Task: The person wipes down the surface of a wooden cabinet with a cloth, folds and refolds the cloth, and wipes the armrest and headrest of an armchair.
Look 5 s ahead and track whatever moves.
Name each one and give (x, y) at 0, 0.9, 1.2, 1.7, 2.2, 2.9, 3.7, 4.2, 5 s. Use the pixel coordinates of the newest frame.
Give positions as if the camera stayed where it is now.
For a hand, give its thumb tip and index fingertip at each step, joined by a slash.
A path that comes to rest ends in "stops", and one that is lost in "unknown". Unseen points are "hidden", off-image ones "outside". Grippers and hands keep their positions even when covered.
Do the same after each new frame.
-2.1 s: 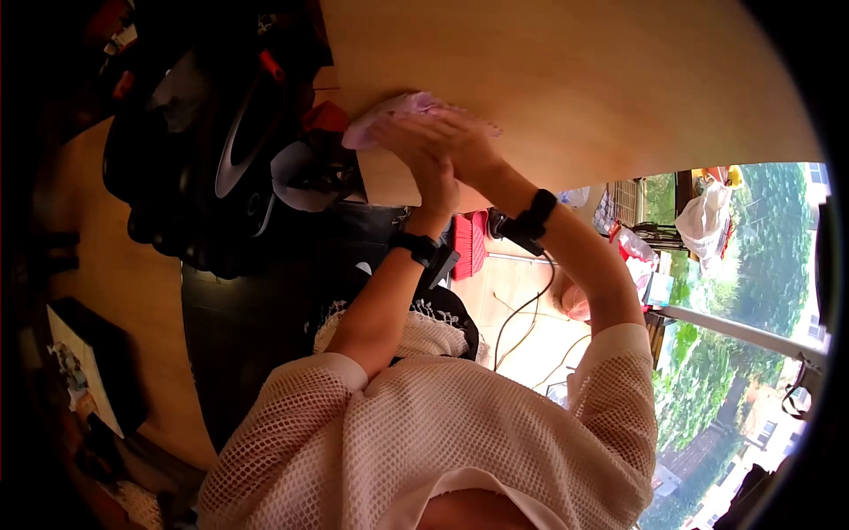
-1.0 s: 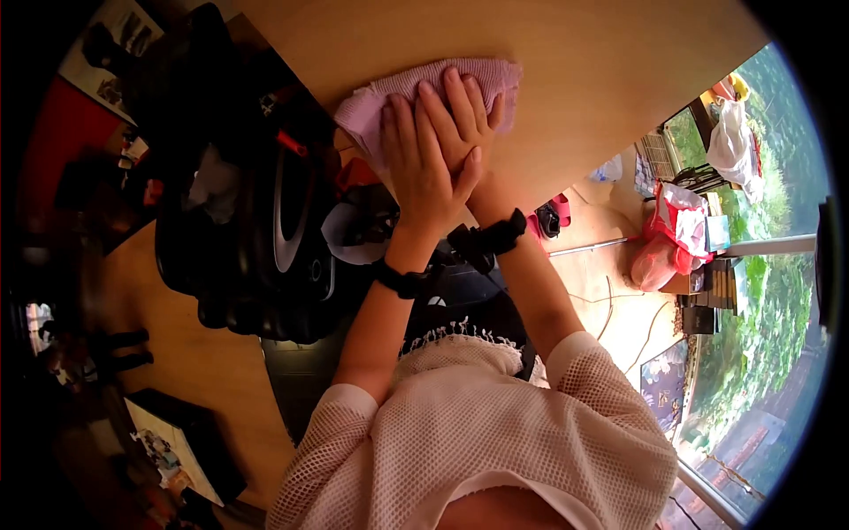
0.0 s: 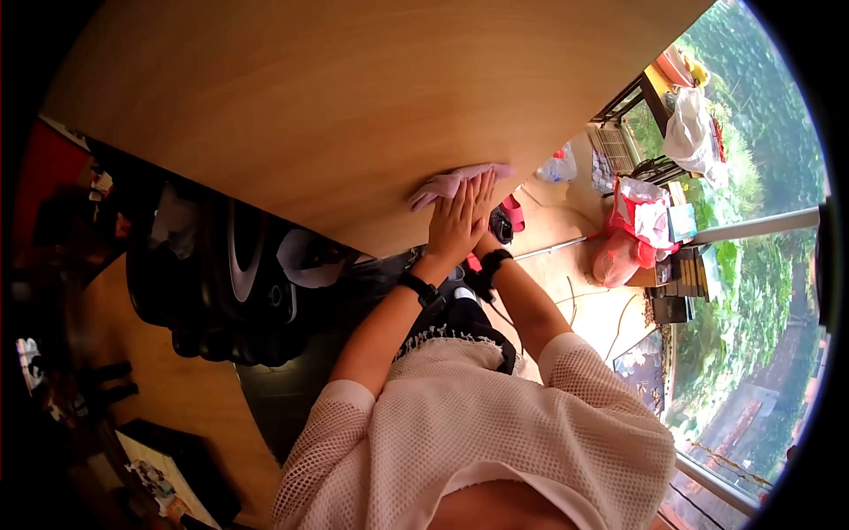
pink cloth: (458, 182) (520, 173) (528, 175) (532, 223) (515, 244) (530, 266) (529, 243) (525, 247) (537, 168)
left hand: (484, 219)/(470, 181) (532, 209)/(533, 177) (527, 190)/(522, 173) (505, 216)/(498, 208) (504, 219)/(496, 225) (519, 250)/(513, 238) (513, 246)/(508, 229) (509, 242)/(502, 226) (508, 159)/(499, 147)
right hand: (448, 211)/(459, 185) (517, 192)/(531, 166) (543, 179)/(555, 163) (555, 208)/(555, 201) (539, 237)/(533, 220) (551, 251)/(548, 245) (550, 248)/(547, 235) (549, 248)/(547, 236) (570, 156)/(570, 142)

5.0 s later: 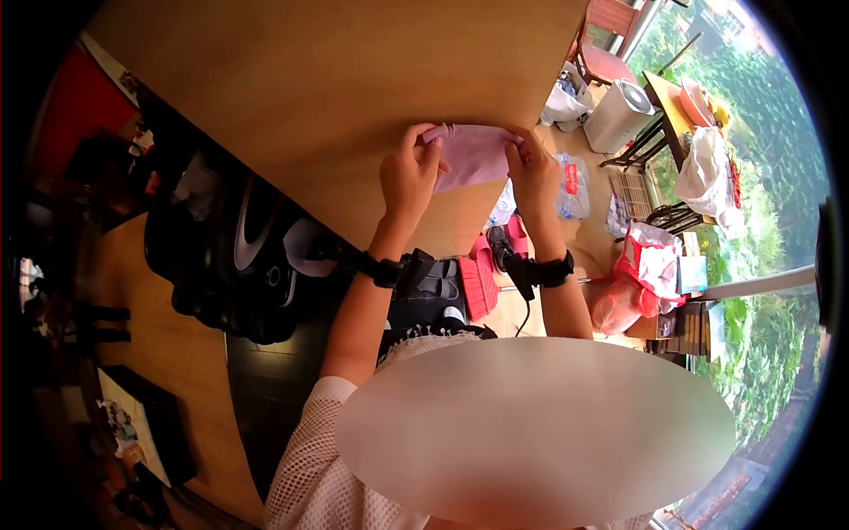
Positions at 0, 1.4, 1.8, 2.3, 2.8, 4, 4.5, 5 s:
pink cloth: (474, 154) (520, 45) (497, 156) (385, 161) (159, 55) hidden hidden hidden
left hand: (440, 141)/(437, 132) (524, 98)/(493, 46) (498, 188)/(478, 159) (393, 195)/(364, 172) (185, 89)/(155, 59) unknown
right hand: (513, 147)/(513, 132) (509, 64)/(526, 39) (481, 170)/(490, 153) (388, 182)/(373, 163) (163, 80)/(147, 40) unknown

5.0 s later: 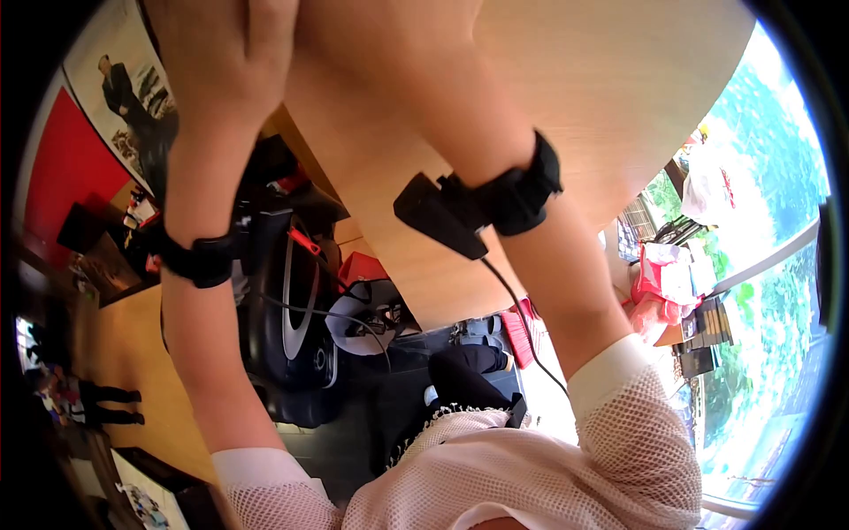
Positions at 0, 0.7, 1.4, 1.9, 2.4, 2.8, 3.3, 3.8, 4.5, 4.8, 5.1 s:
pink cloth: hidden (530, 88) (561, 175) (584, 194) (653, 126) (555, 235) (612, 166) (557, 249) (417, 253) (432, 201) (448, 264)

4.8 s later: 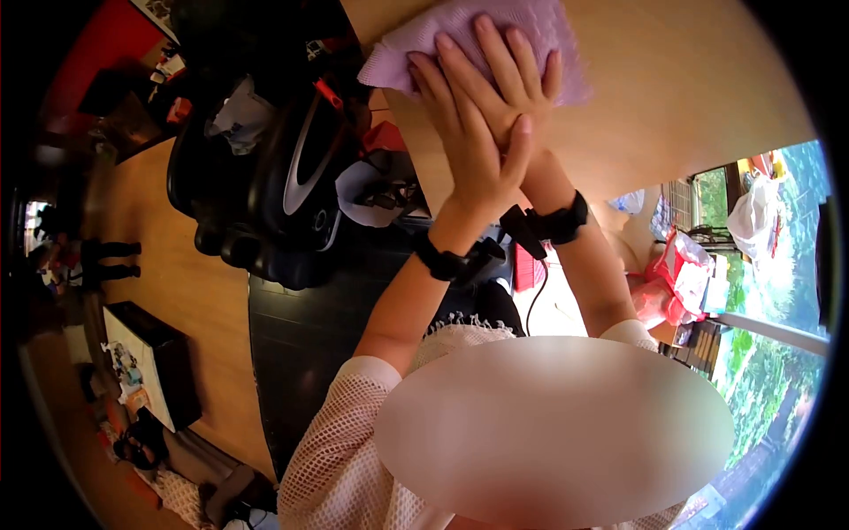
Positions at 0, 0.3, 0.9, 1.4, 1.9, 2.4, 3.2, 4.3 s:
pink cloth: (471, 50) (474, 145) (559, 124) (651, 126) (613, 180) (471, 155) (606, 189) (552, 106)
left hand: (515, 127)/(445, 76) (499, 189)/(460, 152) (571, 186)/(562, 134) (656, 200)/(656, 144) (621, 221)/(616, 185) (490, 196)/(460, 163) (597, 232)/(598, 197) (556, 177)/(529, 119)
right hand: (446, 92)/(437, 47) (463, 176)/(456, 148) (544, 150)/(567, 121) (633, 150)/(663, 128) (603, 199)/(617, 177) (465, 186)/(461, 157) (601, 205)/(593, 183) (533, 126)/(534, 92)

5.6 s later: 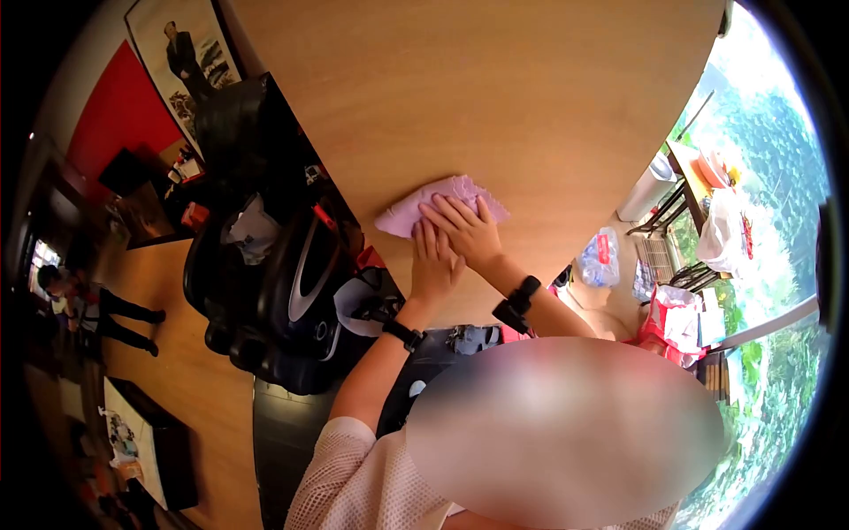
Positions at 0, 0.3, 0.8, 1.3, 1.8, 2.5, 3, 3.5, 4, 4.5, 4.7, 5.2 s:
pink cloth: (440, 203) (509, 63) (541, 227) (589, 178) (550, 243) (490, 318) (373, 364) (286, 360) (243, 312) (249, 290) (255, 290) (263, 273)
left hand: (463, 250)/(436, 217) (545, 159)/(522, 99) (548, 271)/(543, 238) (585, 231)/(589, 197) (537, 257)/(528, 226) (485, 311)/(486, 306) (359, 360)/(361, 359) (273, 359)/(273, 352) (234, 311)/(233, 304) (241, 290)/(233, 274) (252, 301)/(249, 284) (260, 289)/(260, 275)
right hand: (436, 225)/(419, 201) (510, 104)/(508, 55) (535, 247)/(544, 218) (578, 195)/(605, 173) (539, 265)/(553, 240) (492, 325)/(495, 303) (390, 366)/(389, 358) (301, 354)/(294, 347) (259, 318)/(258, 314) (261, 282)/(260, 271) (260, 302)/(260, 288) (259, 288)/(263, 276)

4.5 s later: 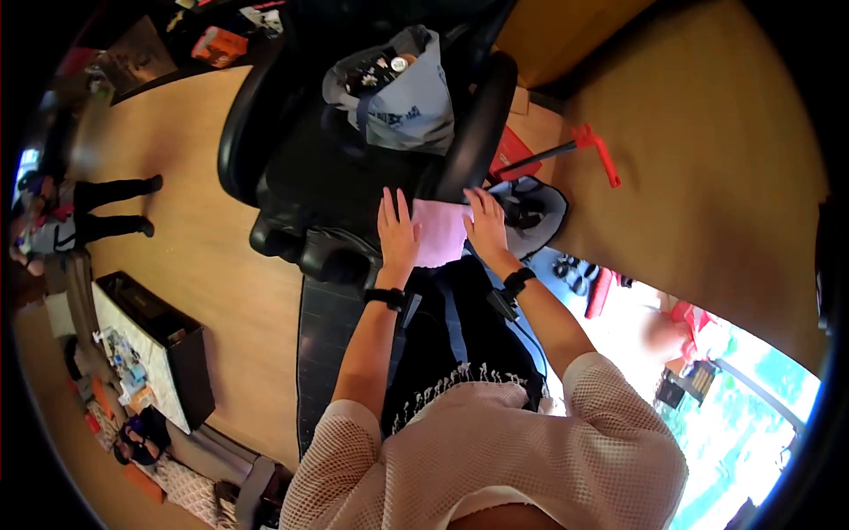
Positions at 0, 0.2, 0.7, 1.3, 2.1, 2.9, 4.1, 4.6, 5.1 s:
pink cloth: (440, 231) (439, 223) (451, 191) (491, 94) (490, 92) (433, 221) (505, 61) (497, 73) (479, 102)
left hand: (417, 226)/(402, 193) (437, 245)/(434, 216) (448, 221)/(449, 196) (493, 118)/(496, 96) (488, 113)/(490, 91) (427, 252)/(424, 227) (501, 69)/(496, 57) (494, 94)/(492, 74) (471, 126)/(470, 104)
right hand: (465, 219)/(466, 199) (447, 246)/(449, 222) (447, 220)/(453, 198) (496, 111)/(499, 97) (490, 108)/(496, 94) (429, 249)/(432, 226) (501, 64)/(500, 56) (495, 83)/(496, 70) (476, 118)/(480, 97)

